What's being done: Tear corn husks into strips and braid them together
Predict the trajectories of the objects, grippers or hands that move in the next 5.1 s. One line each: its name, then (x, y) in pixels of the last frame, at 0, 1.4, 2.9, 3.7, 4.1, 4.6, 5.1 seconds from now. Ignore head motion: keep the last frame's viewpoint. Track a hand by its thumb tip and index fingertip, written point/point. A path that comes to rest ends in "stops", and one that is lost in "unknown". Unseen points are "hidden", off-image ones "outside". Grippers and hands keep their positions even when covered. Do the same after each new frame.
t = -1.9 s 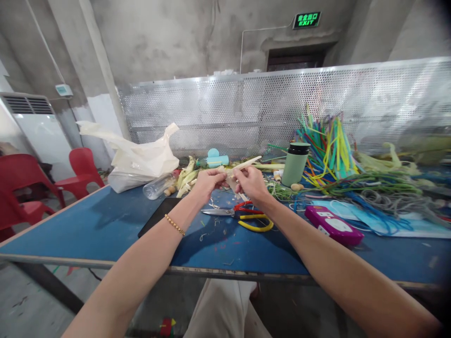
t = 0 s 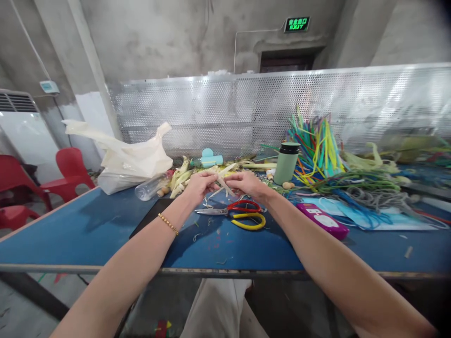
left hand: (220, 177)/(217, 177) (222, 180)/(218, 182) (226, 184)/(222, 187) stops
right hand: (226, 185)/(222, 184) (225, 173)/(227, 177) (224, 177)/(226, 179) (223, 177)/(228, 181) (227, 177)/(233, 184) (231, 178)/(231, 185) (231, 181)/(228, 183)

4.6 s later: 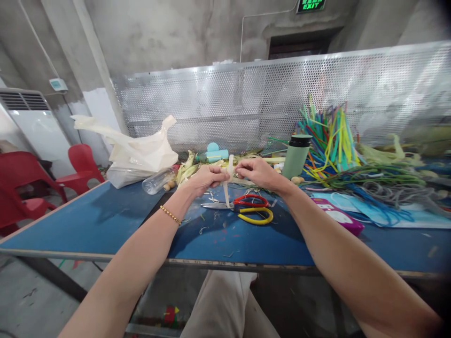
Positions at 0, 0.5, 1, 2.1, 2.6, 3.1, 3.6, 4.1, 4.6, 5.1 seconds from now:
left hand: (232, 178)/(225, 180) (231, 179)/(226, 179) (229, 179)/(224, 180) (230, 180)/(227, 181) (232, 181)/(227, 183) (232, 183)/(223, 185) (232, 185)/(225, 185) (234, 183)/(227, 184) (229, 171)/(221, 173) (228, 170)/(222, 171)
right hand: (238, 171)/(238, 178) (238, 174)/(235, 176) (250, 172)/(240, 173) (239, 170)/(237, 173) (238, 173)/(237, 177) (233, 176)/(233, 178) (234, 176)/(232, 175) (230, 173)/(233, 171) (227, 176)/(238, 185) (229, 179)/(232, 185)

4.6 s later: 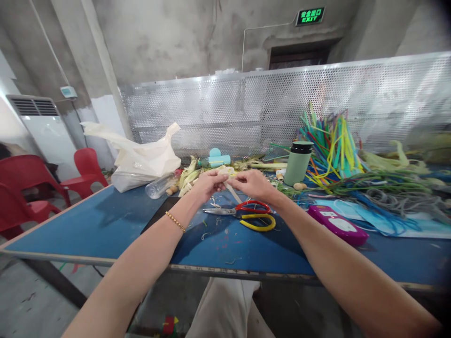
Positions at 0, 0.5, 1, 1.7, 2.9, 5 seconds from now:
left hand: (231, 177)/(223, 179) (230, 176)/(224, 177) (236, 182)/(226, 186) (230, 177)/(223, 179) (237, 177)/(232, 178) (233, 186)/(235, 179)
right hand: (228, 182)/(240, 191) (231, 185)/(234, 191) (238, 170)/(236, 173) (229, 184)/(236, 192) (233, 178)/(231, 179) (235, 173)/(234, 179)

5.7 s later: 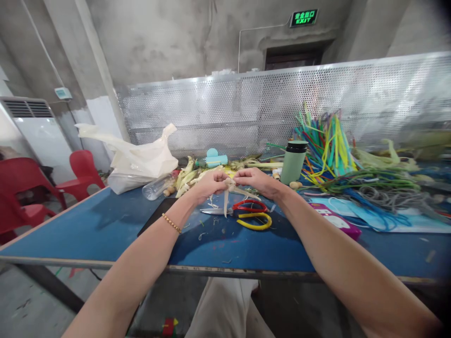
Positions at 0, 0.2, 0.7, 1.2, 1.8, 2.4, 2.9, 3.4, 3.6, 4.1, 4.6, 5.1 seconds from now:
pale corn husk strips: (230, 183) (230, 183) (229, 185) (228, 187) (228, 185) (226, 178) (226, 180) (227, 179) (226, 179) (224, 179) stops
left hand: (230, 188)/(230, 184) (231, 185)/(229, 187) (236, 182)/(224, 190) (237, 185)/(226, 192) (236, 184)/(224, 190) (233, 175)/(224, 183) (230, 175)/(223, 181) (231, 180)/(223, 185) (231, 180)/(222, 185) (227, 176)/(221, 179) (231, 177)/(227, 177) (228, 175)/(225, 174)
right hand: (233, 181)/(234, 185) (233, 182)/(233, 182) (235, 181)/(230, 179) (234, 179)/(229, 177) (236, 172)/(234, 170) (227, 179)/(230, 186) (231, 181)/(232, 183) (230, 179)/(233, 183) (230, 179)/(233, 182) (234, 172)/(234, 171) (227, 181)/(231, 188) (226, 180)/(230, 187)

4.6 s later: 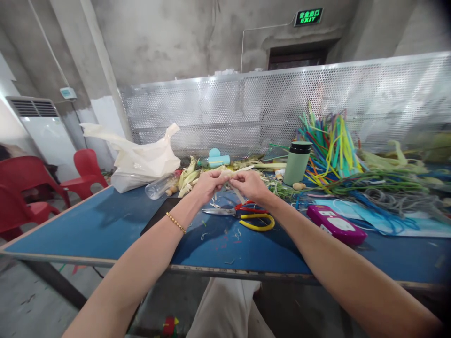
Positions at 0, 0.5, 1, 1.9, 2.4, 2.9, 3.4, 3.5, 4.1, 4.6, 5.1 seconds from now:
right hand: (229, 181)/(234, 188) (229, 181)/(233, 187) (228, 175)/(232, 182) (232, 174)/(233, 176) (230, 175)/(233, 177) (232, 172)/(235, 175) (233, 172)/(235, 174) (233, 172)/(235, 174) (229, 173)/(234, 177) (227, 180)/(233, 181) (228, 178)/(233, 181)

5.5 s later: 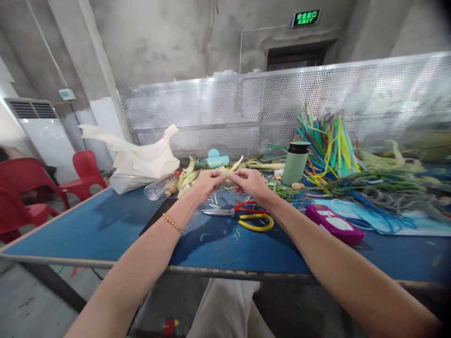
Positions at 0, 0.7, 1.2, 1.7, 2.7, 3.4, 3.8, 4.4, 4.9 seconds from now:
left hand: (231, 178)/(224, 181) (234, 176)/(228, 181) (234, 178)/(224, 183) (237, 183)/(226, 187) (236, 180)/(226, 186) (236, 181)/(226, 187) (239, 187)/(228, 192) (238, 183)/(229, 190) (238, 182)/(227, 190)

